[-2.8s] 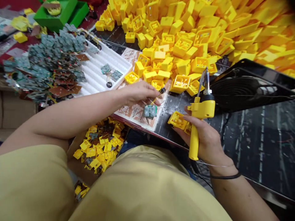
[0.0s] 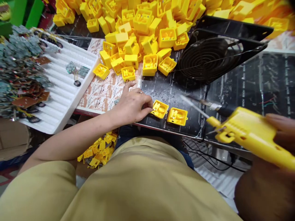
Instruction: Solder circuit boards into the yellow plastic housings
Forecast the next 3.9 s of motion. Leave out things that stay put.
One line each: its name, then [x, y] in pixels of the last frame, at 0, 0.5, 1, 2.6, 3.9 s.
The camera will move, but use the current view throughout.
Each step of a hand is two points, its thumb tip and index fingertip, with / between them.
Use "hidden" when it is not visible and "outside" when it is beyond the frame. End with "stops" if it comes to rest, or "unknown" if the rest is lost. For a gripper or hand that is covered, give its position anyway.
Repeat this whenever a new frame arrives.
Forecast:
yellow soldering gun: hidden [202, 141] hidden [214, 131] [229, 126]
left hand: [149, 108]/[149, 110] [149, 108]/[147, 110] [149, 108]/[148, 109] [153, 102]/[151, 104] [155, 105]/[156, 96]

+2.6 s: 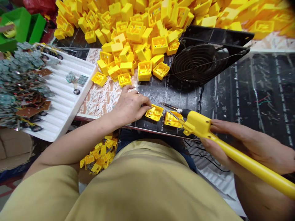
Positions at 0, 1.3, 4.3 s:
yellow soldering gun: [207, 133] [218, 128] [178, 148]
yellow plastic housing: [155, 112] [156, 112] [155, 95]
yellow plastic housing: [174, 119] [174, 119] [147, 118]
left hand: [149, 106]/[148, 108] [151, 109]/[152, 100] [138, 115]/[135, 119]
right hand: [201, 137]/[206, 122] [203, 148]/[223, 111] [173, 153]/[178, 153]

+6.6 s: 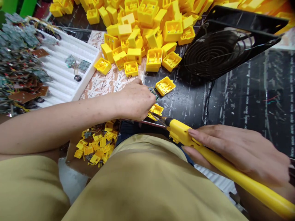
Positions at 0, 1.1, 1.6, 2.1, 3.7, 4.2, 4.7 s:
yellow soldering gun: [193, 141] hidden hidden [202, 134] hidden hidden [231, 101]
yellow plastic housing: [131, 69] [131, 69] [131, 69] [131, 69] [131, 69] [129, 69] [146, 108]
left hand: [146, 108]/[141, 109] [146, 108]/[141, 110] [143, 107]/[143, 108] [148, 105]/[147, 107] unknown

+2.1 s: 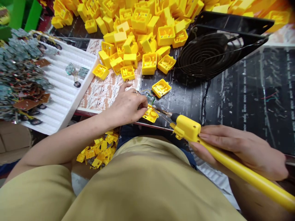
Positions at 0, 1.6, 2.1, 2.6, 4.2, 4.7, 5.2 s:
yellow soldering gun: [197, 135] hidden hidden [223, 102] [191, 98] [174, 95] [153, 101]
small green circuit board with wires: [83, 72] [83, 72] [83, 72] [83, 72] hidden [67, 58] [118, 110]
yellow plastic housing: hidden hidden hidden [135, 84] [142, 107] [142, 107] [146, 110]
yellow plastic housing: [128, 73] [128, 73] [126, 73] [144, 110] [159, 112] stops

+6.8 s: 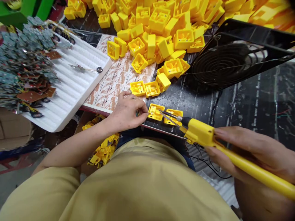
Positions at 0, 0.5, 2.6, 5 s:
yellow soldering gun: [210, 139] [200, 135] [214, 117] hidden
left hand: [146, 113]/[143, 116] [147, 108]/[146, 110] [148, 109]/[148, 111] [150, 113]/[150, 115]
right hand: [202, 143]/[211, 130] [197, 142]/[200, 141] [184, 128]/[187, 117] unknown

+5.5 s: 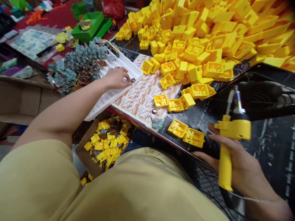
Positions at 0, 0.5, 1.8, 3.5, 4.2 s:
yellow soldering gun: [231, 134] [235, 124] [258, 157] hidden [253, 173]
small green circuit board with wires: [137, 90] [170, 115] [209, 155] hidden hidden
yellow plastic housing: [194, 138] [194, 138] [194, 138] [185, 127] [184, 128]
left hand: [129, 85]/[127, 82] [179, 89]/[176, 94] [183, 134]/[187, 131] [173, 122]/[173, 125] [175, 121]/[172, 122]
right hand: [196, 147]/[206, 133] [178, 138]/[202, 125] [202, 157]/[228, 162] unknown

